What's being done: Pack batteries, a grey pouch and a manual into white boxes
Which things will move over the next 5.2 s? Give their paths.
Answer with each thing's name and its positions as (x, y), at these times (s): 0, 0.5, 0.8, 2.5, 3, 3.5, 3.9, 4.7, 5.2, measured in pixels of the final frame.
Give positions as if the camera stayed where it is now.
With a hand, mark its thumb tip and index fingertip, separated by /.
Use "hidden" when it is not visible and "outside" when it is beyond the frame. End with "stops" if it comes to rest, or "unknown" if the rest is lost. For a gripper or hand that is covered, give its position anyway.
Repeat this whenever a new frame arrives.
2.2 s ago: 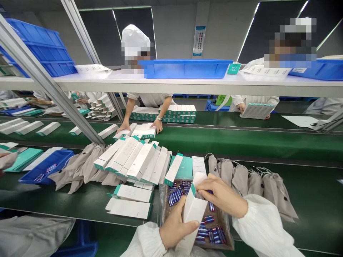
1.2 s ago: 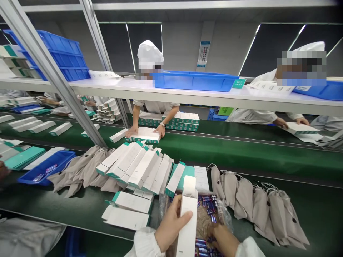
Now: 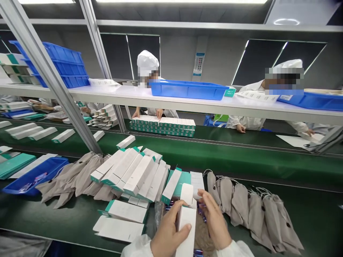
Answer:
white box with teal ends: (185, 230) (189, 225) (186, 228) (183, 139) (192, 141) stops
white box with teal ends: (153, 154) (153, 154) (153, 154) (153, 154) (180, 140) (186, 142) stops
white box with open teal flap: (171, 186) (171, 186) (171, 186) (171, 186) (171, 186) (171, 186) (173, 182) (126, 237) outside
teal manual: (182, 180) (182, 180) (182, 180) (182, 180) (182, 180) (182, 180) (182, 180) (175, 187) (177, 186)
left hand: (190, 225)/(189, 208) (192, 223)/(182, 205) (195, 227)/(188, 205) unknown
right hand: (203, 195)/(195, 193) (191, 211)/(184, 206) (193, 207)/(192, 204) (185, 155)/(186, 155) (182, 153)/(185, 153) (187, 174)/(186, 173) (182, 180)/(183, 174) (182, 177)/(182, 177) (185, 178)/(187, 179)

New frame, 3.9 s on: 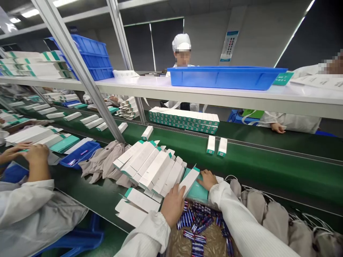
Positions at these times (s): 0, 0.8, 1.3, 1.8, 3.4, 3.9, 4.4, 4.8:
white box with open teal flap: (188, 182) (140, 228) outside (147, 163) stops
teal manual: (197, 188) (191, 188) (193, 189) (200, 185) hidden hidden (191, 239) (216, 247)
white printed leaflet: (217, 193) (217, 193) (217, 193) (217, 193) hidden hidden (206, 239) (203, 242)
left hand: (180, 199)/(186, 187) (115, 223)/(122, 223) outside (137, 171)/(139, 166) unknown
right hand: (198, 179)/(200, 173) (198, 176)/(198, 176) (202, 178)/(204, 181) (208, 175)/(213, 177) unknown

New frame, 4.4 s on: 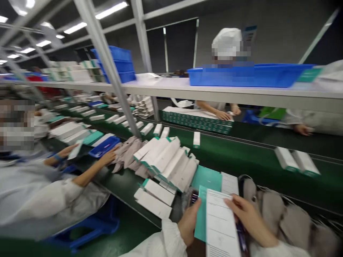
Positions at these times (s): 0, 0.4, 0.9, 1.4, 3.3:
teal manual: (210, 216) (224, 224) (222, 223) (213, 192) (228, 234)
white printed leaflet: (221, 225) (218, 226) (216, 225) (211, 204) hidden
grey drawstring pouch: hidden (301, 226) (299, 229) (297, 231) (229, 239)
left hand: (203, 199)/(212, 206) (221, 216)/(221, 214) (218, 214)/(218, 213) (214, 197)/(214, 196) (224, 233)/(228, 220)
right hand: (226, 201)/(234, 212) (251, 199)/(248, 194) unknown

